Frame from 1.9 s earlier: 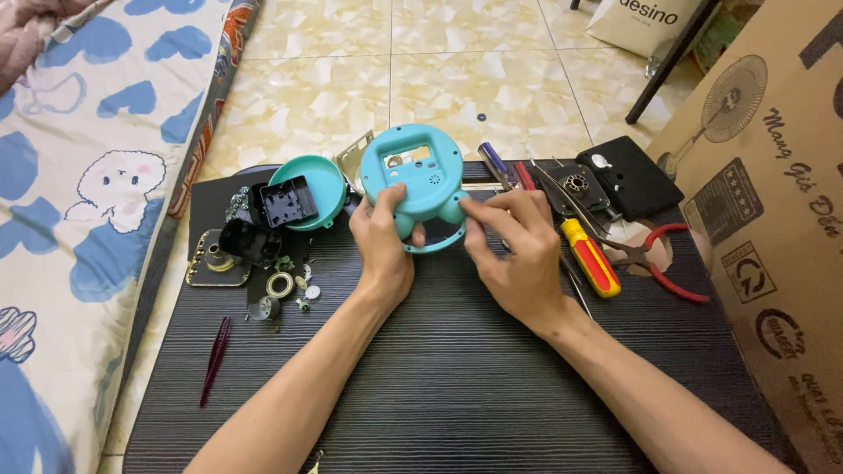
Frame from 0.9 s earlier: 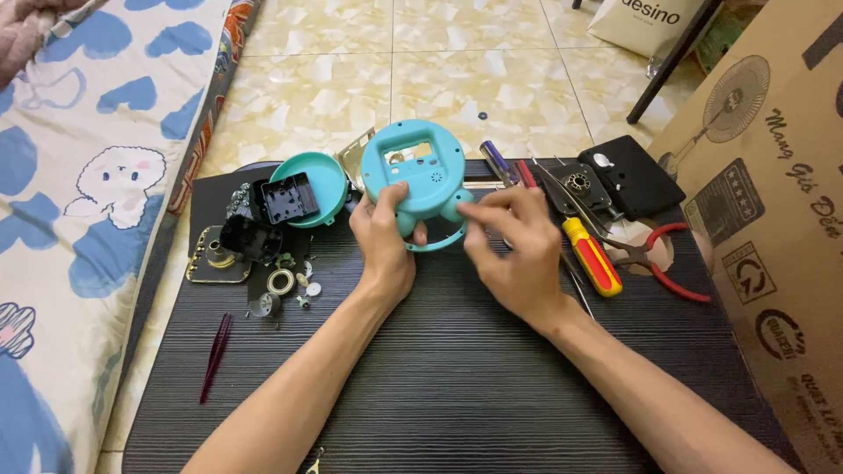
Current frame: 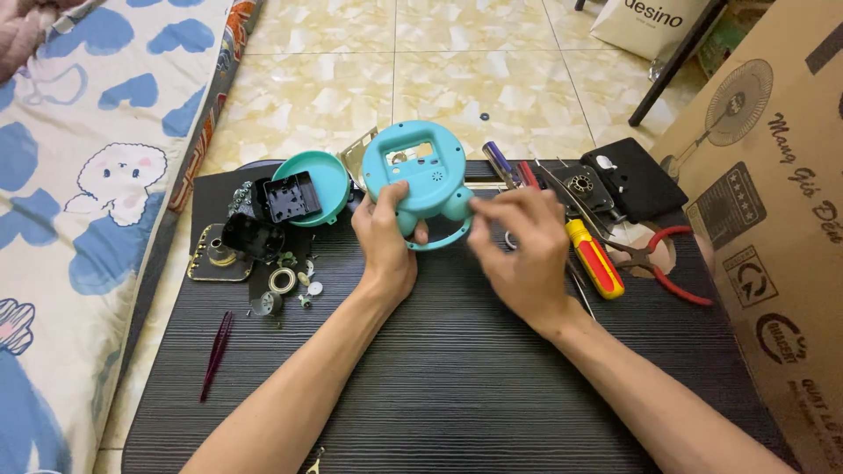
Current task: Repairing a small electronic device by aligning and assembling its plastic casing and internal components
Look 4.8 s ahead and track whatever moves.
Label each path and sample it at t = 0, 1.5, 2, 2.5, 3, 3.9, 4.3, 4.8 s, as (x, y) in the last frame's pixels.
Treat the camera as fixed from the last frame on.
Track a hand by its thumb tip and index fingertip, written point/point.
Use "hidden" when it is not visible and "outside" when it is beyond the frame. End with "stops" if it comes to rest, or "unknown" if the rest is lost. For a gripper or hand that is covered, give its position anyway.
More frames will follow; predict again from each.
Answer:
right hand: (478, 216)/(470, 206) (465, 227)/(452, 220) (465, 226)/(454, 221) (464, 229)/(452, 221) (466, 228)/(453, 222) (477, 212)/(470, 206) (461, 229)/(452, 224) (464, 227)/(453, 222)

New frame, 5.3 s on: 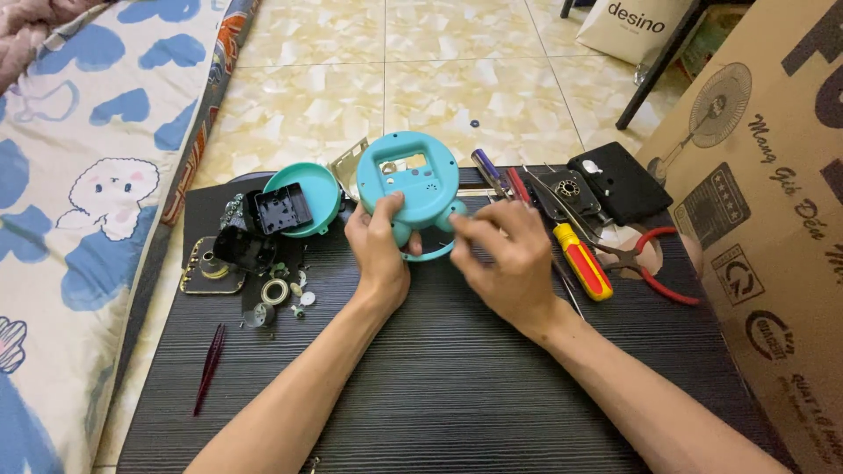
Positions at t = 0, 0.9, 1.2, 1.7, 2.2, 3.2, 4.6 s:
right hand: (460, 231)/(451, 224) (460, 230)/(449, 224) (462, 230)/(453, 221) (464, 224)/(455, 216) (471, 216)/(461, 208) (477, 213)/(472, 211) (480, 212)/(474, 209)

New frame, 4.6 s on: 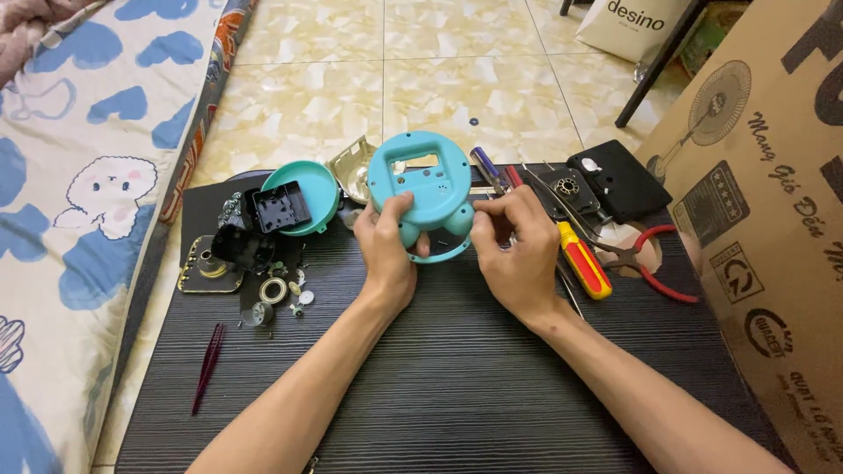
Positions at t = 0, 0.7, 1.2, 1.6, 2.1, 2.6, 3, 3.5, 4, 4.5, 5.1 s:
teal alarm clock casing with handle: (420, 183) (419, 183) (418, 183) (418, 186) (418, 184) (417, 182) (419, 183) (416, 182) (419, 184) (428, 167) (421, 172)
left hand: (407, 192)/(406, 198) (405, 192)/(407, 199) (402, 192)/(404, 202) (402, 192)/(404, 200) (404, 189)/(404, 199) (402, 189)/(402, 198) (405, 190)/(407, 199) (401, 190)/(404, 197) (399, 196)/(409, 200) (438, 196)/(424, 177) (425, 179)/(419, 189)
right hand: (480, 212)/(474, 209) (477, 214)/(471, 211) (471, 218)/(465, 217) (471, 220)/(468, 220) (463, 227)/(459, 223) (464, 226)/(460, 222) (479, 215)/(476, 213) (479, 213)/(476, 210) (468, 217)/(479, 207) (467, 216)/(476, 203) (462, 219)/(461, 215)

